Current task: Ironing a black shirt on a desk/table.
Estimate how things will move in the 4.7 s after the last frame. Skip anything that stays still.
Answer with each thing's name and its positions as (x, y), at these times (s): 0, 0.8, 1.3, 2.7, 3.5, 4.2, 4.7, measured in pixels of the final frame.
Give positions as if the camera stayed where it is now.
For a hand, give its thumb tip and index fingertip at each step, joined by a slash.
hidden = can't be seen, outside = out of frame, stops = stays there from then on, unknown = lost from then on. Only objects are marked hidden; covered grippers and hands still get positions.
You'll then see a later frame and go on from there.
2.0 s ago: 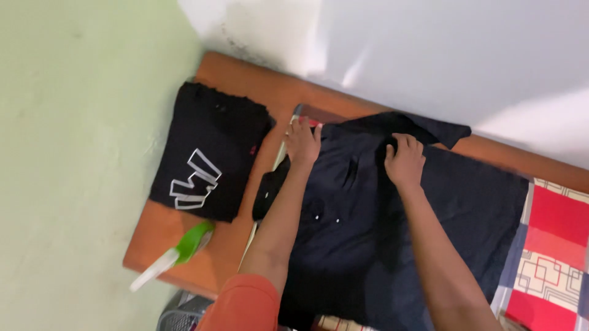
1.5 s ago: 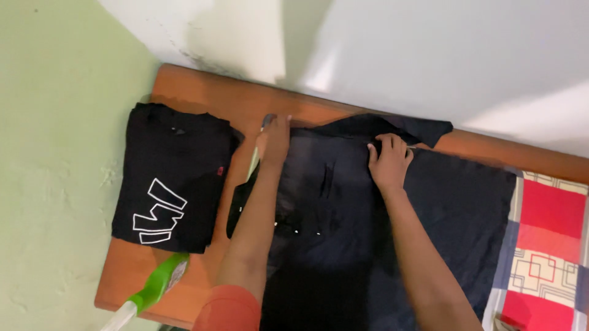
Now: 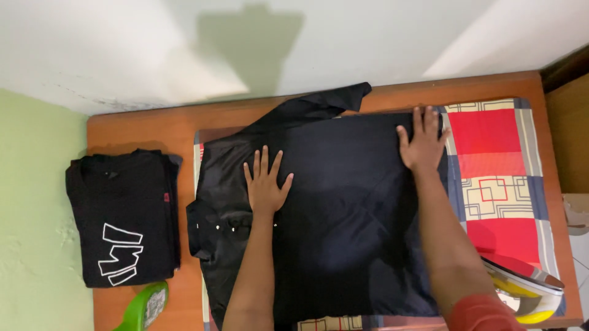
left hand: (291, 174)/(279, 151) (265, 275)/(243, 257) (239, 306)/(219, 289) (296, 264)/(278, 243) (249, 262)/(233, 248) (245, 292)/(214, 276) (284, 278)/(261, 259)
right hand: (400, 127)/(419, 107) (337, 280)/(345, 258) (412, 300)/(432, 280) (376, 259)/(378, 246) (389, 239)/(401, 218) (378, 267)/(388, 241) (390, 275)/(403, 251)

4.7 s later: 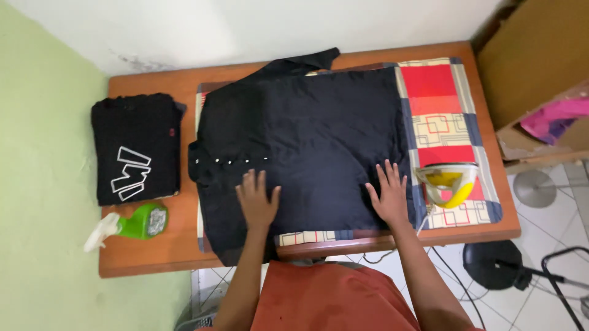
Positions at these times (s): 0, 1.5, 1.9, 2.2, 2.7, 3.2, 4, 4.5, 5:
yellow and white iron: (447, 184) (373, 195) (276, 225) (261, 230) (257, 230) (250, 228) (271, 208) (268, 211) (296, 211)
left hand: (278, 187)/(260, 171) (248, 212)/(236, 200) (239, 242)/(222, 223) (240, 236)/(230, 218) (236, 242)/(225, 224) (235, 242)/(225, 223) (230, 247)/(220, 226) (237, 217)/(225, 200) (238, 215)/(224, 197)
right hand: (368, 185)/(379, 165) (374, 197)/(386, 194) (271, 221)/(282, 213) (255, 232)/(262, 219) (253, 232)/(256, 219) (245, 232)/(247, 217) (265, 199)/(274, 191) (262, 202)/(272, 189) (290, 201)/(301, 191)

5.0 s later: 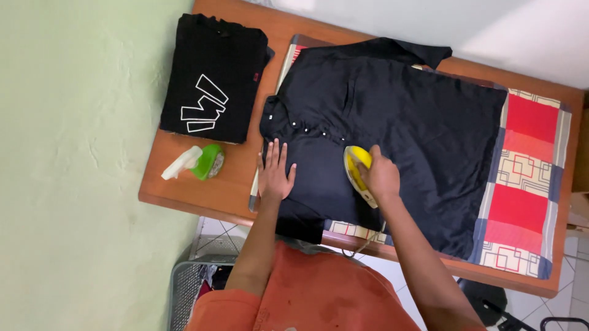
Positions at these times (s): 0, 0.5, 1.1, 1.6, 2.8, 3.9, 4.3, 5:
yellow and white iron: (362, 174) (365, 183) (381, 172) (379, 185) (411, 206) (461, 201) (478, 199) (468, 186)
left hand: (294, 165)/(283, 143) (293, 163)/(282, 142) (336, 183)/(327, 156) (335, 184)/(323, 153) (340, 182)/(325, 150) (394, 198)/(385, 153) (395, 192)/(382, 153) (387, 178)/(365, 143)
right hand: (356, 163)/(371, 155) (358, 180)/(372, 170) (376, 162)/(390, 154) (373, 184)/(382, 170) (404, 204)/(419, 194) (461, 198)/(475, 191) (476, 191)/(493, 188) (466, 175)/(484, 171)

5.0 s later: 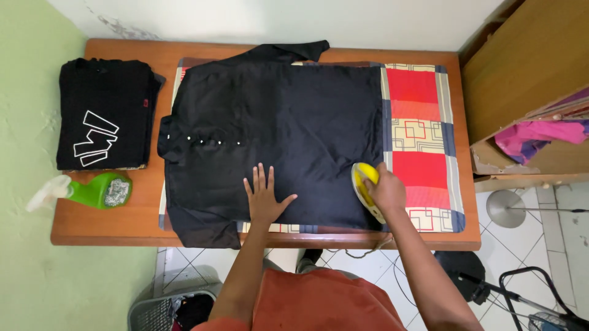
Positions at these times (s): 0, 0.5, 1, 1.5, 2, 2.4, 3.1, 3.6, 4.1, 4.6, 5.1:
yellow and white iron: (368, 189) (347, 188) (343, 192) (333, 193) (342, 185) (359, 193) (319, 170) (392, 173) (352, 162) (405, 167) (356, 183)
left hand: (297, 196)/(269, 166) (292, 193)/(268, 168) (287, 192)/(265, 170) (281, 190)/(261, 172) (279, 192)/(264, 172) (278, 191)/(264, 172) (274, 189)/(262, 171) (274, 186)/(261, 168) (301, 153)/(293, 132) (300, 151)/(292, 130) (272, 182)/(261, 165)
right hand: (364, 179)/(378, 173) (343, 183)/(352, 173) (337, 191)/(341, 176) (327, 191)/(330, 176) (338, 174)/(349, 167) (355, 183)/(366, 173) (314, 163)/(325, 155) (393, 160)/(407, 156) (349, 151)/(362, 146) (406, 157)/(422, 154) (357, 172)/(371, 162)

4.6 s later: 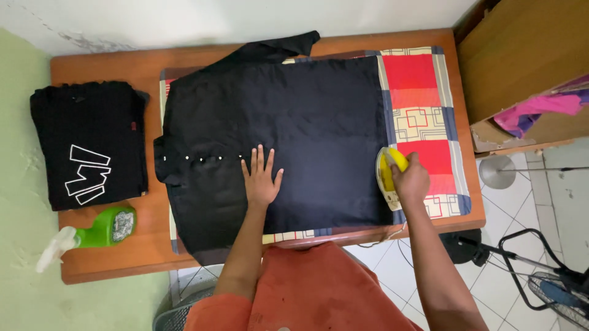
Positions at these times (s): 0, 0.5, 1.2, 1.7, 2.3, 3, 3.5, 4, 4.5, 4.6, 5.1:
yellow and white iron: (391, 176) (341, 203) (262, 229) (346, 228) (394, 226) (402, 148) (279, 150) (213, 155) (197, 150) (196, 141) (192, 136)
left hand: (282, 170)/(271, 149) (256, 208)/(242, 190) (228, 225)/(214, 207) (234, 226)/(217, 208) (233, 225)/(217, 208) (221, 204)/(206, 189) (200, 190)/(184, 176) (194, 177)/(179, 163) (191, 175)/(175, 161) stops
right hand: (392, 165)/(408, 161) (341, 192)/(355, 180) (258, 224)/(263, 211) (347, 216)/(360, 207) (394, 213)/(410, 205) (395, 138)/(422, 125) (269, 142)/(284, 127) (206, 157)/(209, 140) (191, 152)/(190, 134) (188, 140)/(192, 123) (184, 129)/(189, 116)

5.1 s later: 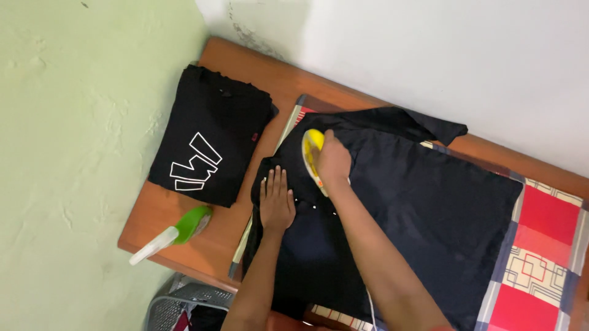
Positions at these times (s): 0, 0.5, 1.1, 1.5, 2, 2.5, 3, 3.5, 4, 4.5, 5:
yellow and white iron: (316, 159) (321, 158) (378, 175) (383, 173) (384, 172) (400, 143) (322, 161) (302, 156) (301, 158) (296, 153) (335, 153)
left hand: (289, 191)/(281, 170) (287, 190)/(279, 170) (289, 182)/(279, 164) (336, 135)/(338, 114) (323, 129)/(319, 107) (283, 160)/(277, 140) (279, 163)/(271, 141) (278, 165)/(270, 143) (277, 165)/(270, 145) (273, 164)/(266, 143) (276, 155)/(270, 136)
right hand: (311, 150)/(323, 141) (316, 150)/(326, 139) (378, 165)/(391, 161) (379, 163)/(390, 156) (380, 158)/(392, 153) (402, 124)/(422, 117) (311, 159)/(322, 144) (295, 149)/(304, 137) (296, 155)/(303, 143) (292, 148)/(299, 133) (335, 140)/(350, 140)

